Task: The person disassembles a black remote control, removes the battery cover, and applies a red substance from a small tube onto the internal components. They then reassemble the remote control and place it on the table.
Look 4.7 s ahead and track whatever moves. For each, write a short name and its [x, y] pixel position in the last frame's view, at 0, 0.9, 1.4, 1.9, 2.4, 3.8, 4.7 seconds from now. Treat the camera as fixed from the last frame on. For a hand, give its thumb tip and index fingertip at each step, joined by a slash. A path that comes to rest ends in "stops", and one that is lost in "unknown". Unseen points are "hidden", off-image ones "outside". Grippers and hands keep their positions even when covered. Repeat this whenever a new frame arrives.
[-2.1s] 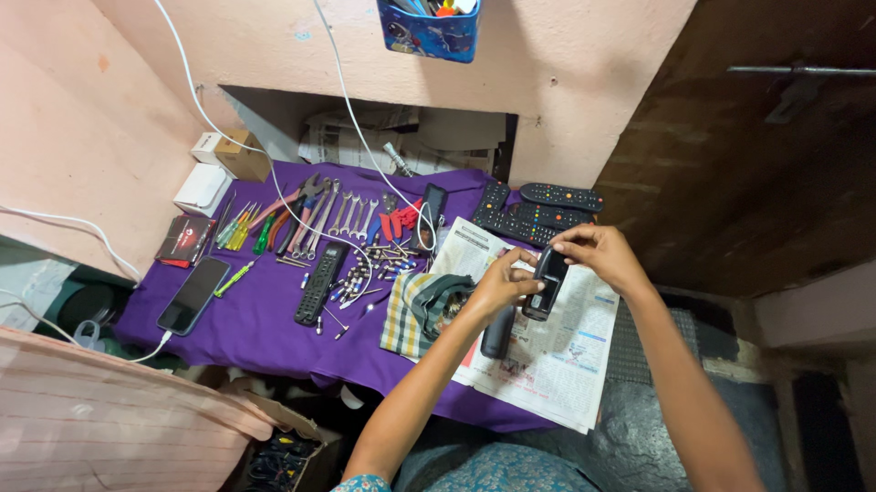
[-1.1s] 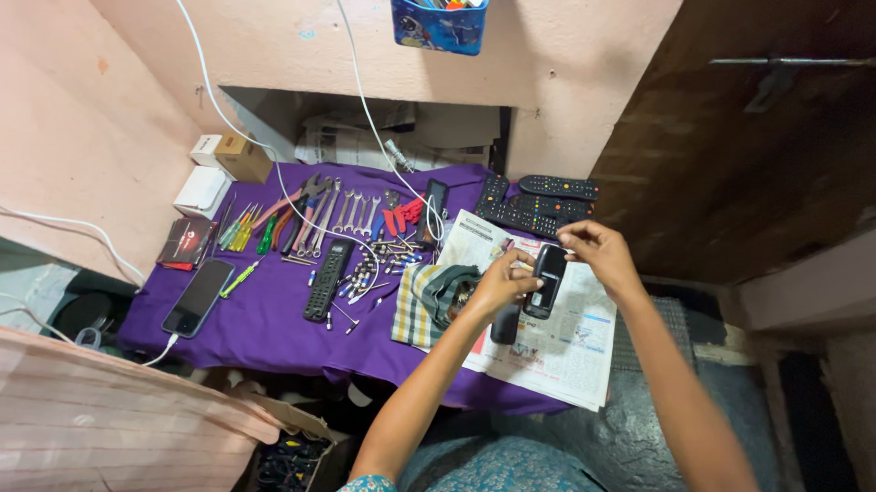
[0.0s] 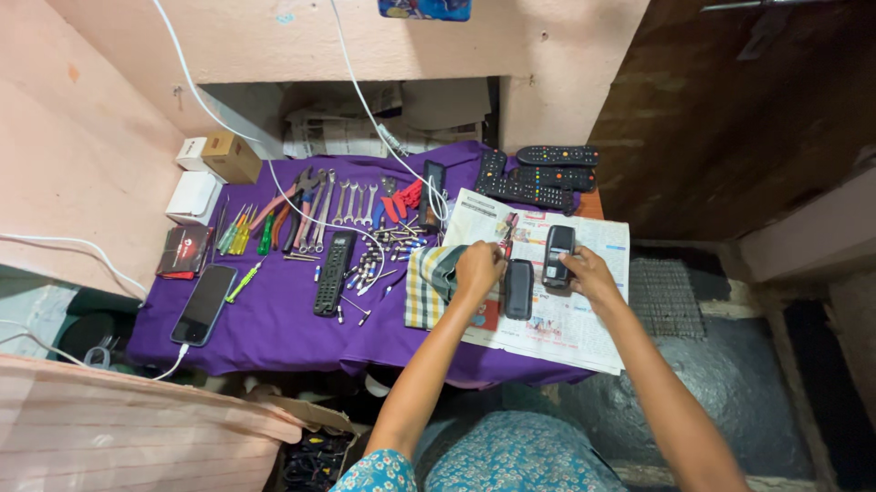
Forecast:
red and white screwdriver: [502, 249] [512, 254] [534, 253] [541, 246] stops
left hand: [503, 262]/[498, 259] [512, 256]/[506, 253] [544, 250]/[540, 237] [548, 247]/[542, 235] stops
right hand: [562, 257]/[562, 255] [559, 236]/[554, 236] [559, 243]/[552, 245] [563, 245]/[553, 236] stops

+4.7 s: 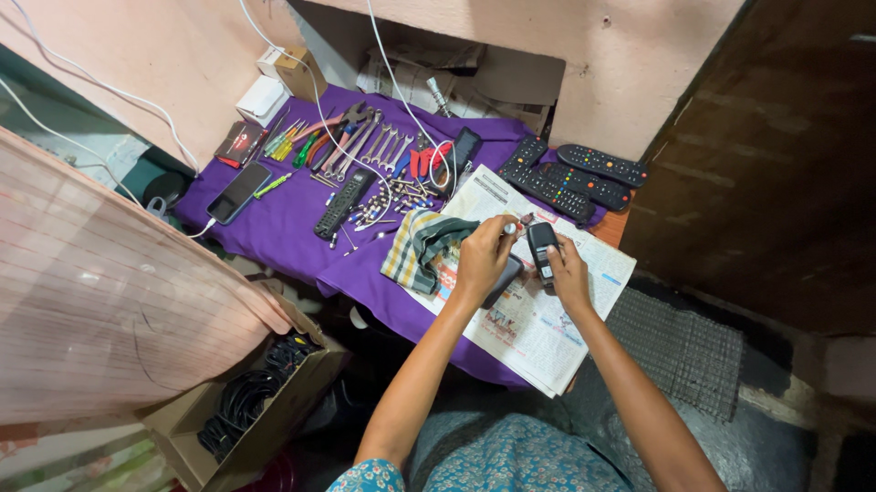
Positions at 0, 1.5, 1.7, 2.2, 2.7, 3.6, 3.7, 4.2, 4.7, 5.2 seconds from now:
black handset body (remote or keypad phone): [543, 254] [549, 253] [544, 246] [482, 218] [474, 221] [474, 217] [472, 217] [481, 228] stops
red and white screwdriver: [508, 230] [463, 219] [462, 218] [460, 218] [454, 222] [454, 220] [452, 220] [459, 229] stops
left hand: [515, 232]/[513, 220] [462, 212]/[457, 196] [458, 210]/[470, 214] [478, 221]/[471, 228] [473, 225]/[459, 232] [474, 222]/[458, 227] [473, 222]/[456, 227] [477, 232]/[471, 229] stops
right hand: [550, 248]/[548, 235] [554, 246]/[553, 239] [549, 241]/[549, 237] [504, 214]/[497, 219] [493, 239]/[498, 236] [513, 213]/[513, 213] [507, 211]/[508, 210] [502, 193]/[504, 189] [485, 189]/[484, 183] [484, 190]/[482, 184]

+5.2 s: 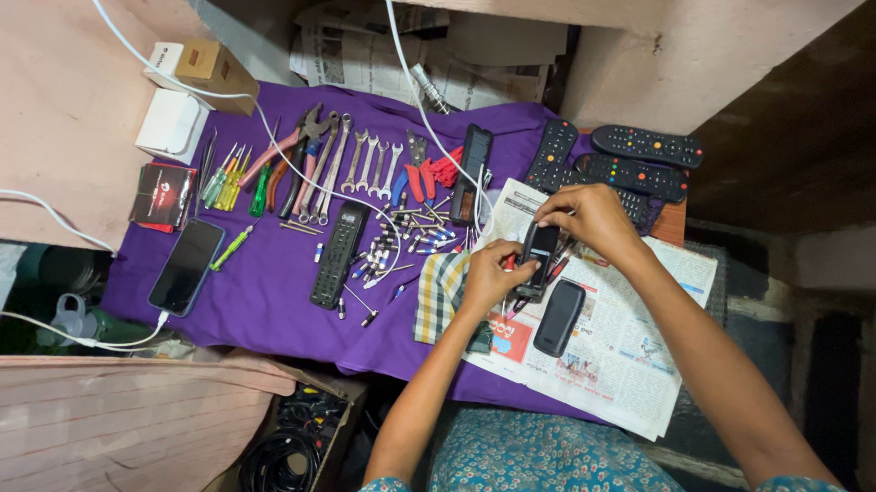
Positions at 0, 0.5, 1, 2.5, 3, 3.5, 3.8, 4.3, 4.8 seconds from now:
red and white screwdriver: [509, 262] [508, 262] [507, 261] [507, 259] [507, 259] [507, 259] [506, 258] [506, 260] [505, 283]
right hand: [543, 221]/[538, 213] [546, 219]/[539, 212] [539, 222]/[539, 213] [535, 244]/[531, 235] [531, 247]/[531, 233] [529, 250]/[530, 233] [527, 249]/[530, 232] [523, 332]/[515, 311] [514, 338]/[503, 331]

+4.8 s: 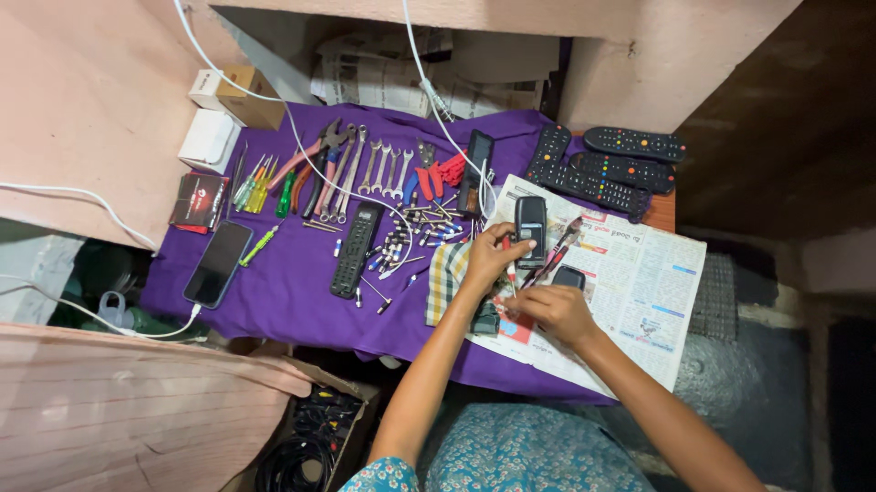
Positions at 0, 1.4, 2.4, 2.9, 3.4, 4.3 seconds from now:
red and white screwdriver: [509, 264] [602, 226] [549, 240] stops
right hand: [519, 312]/[508, 305] [602, 235]/[620, 215] [542, 243]/[546, 230] [544, 241]/[548, 230] stops

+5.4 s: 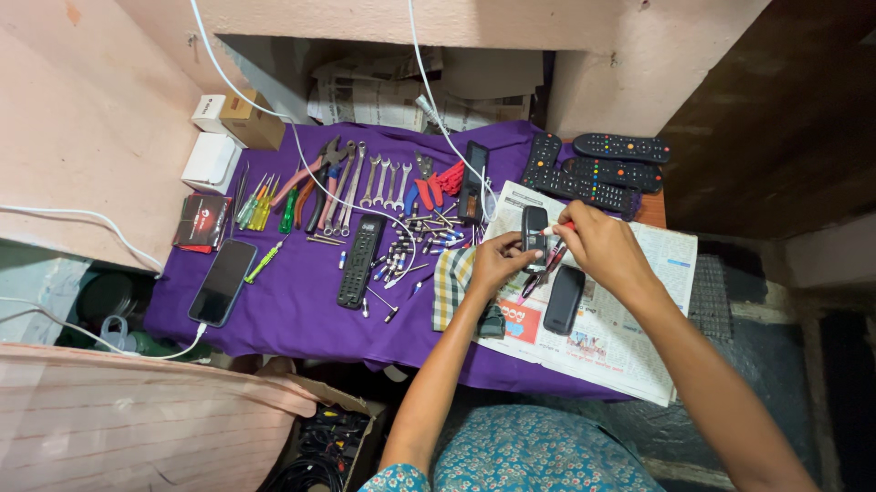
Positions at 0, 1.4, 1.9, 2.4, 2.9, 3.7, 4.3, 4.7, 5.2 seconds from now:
black handset body (remote or keypad phone): [534, 238] [535, 239] [534, 238] [533, 233] [534, 233] [563, 267] [571, 266] [572, 261] [544, 234]
red and white screwdriver: [554, 230] [556, 230] [558, 234] [558, 233] [565, 231] [581, 227] [610, 258] [577, 289] [591, 289]
left hand: [539, 255]/[535, 241] [539, 254]/[534, 240] [537, 255]/[532, 238] [532, 247]/[531, 236] [532, 248]/[529, 233] [529, 247]/[536, 237] [562, 274]/[552, 255] [559, 265]/[553, 245] [537, 244]/[533, 246]
right hand: [555, 227]/[568, 221] [561, 235]/[562, 223] [556, 233]/[582, 233] [571, 238]/[574, 225] [571, 230]/[592, 229] [586, 226]/[584, 233] [594, 275]/[603, 275] [575, 310]/[586, 294] [583, 300]/[597, 304]

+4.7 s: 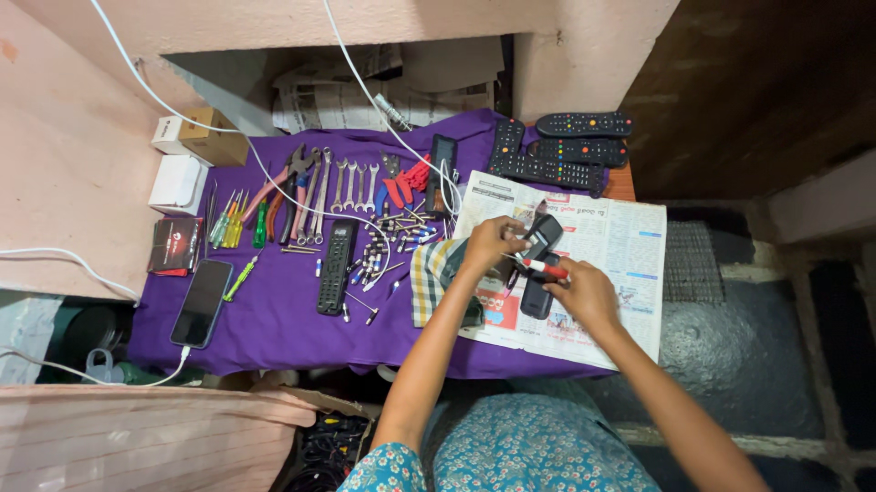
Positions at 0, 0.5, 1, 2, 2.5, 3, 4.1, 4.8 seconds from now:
black handset body (remote or keypad phone): [539, 241] [508, 216] [493, 222] [483, 217] stops
red and white screwdriver: [545, 268] [559, 266] [565, 220] [545, 214] [563, 224] [553, 241] [534, 238] [532, 239]
left hand: [527, 246]/[520, 226] [503, 227]/[501, 230] [490, 230]/[491, 217] [488, 228]/[485, 205] [489, 230]/[483, 203] [487, 229]/[479, 207] stops
right hand: [546, 288]/[554, 272] [553, 278]/[567, 279] [540, 241]/[561, 241] [527, 243]/[550, 242] [554, 245]/[560, 249] [561, 248]/[558, 237] [543, 243]/[543, 232] [544, 243]/[540, 233]

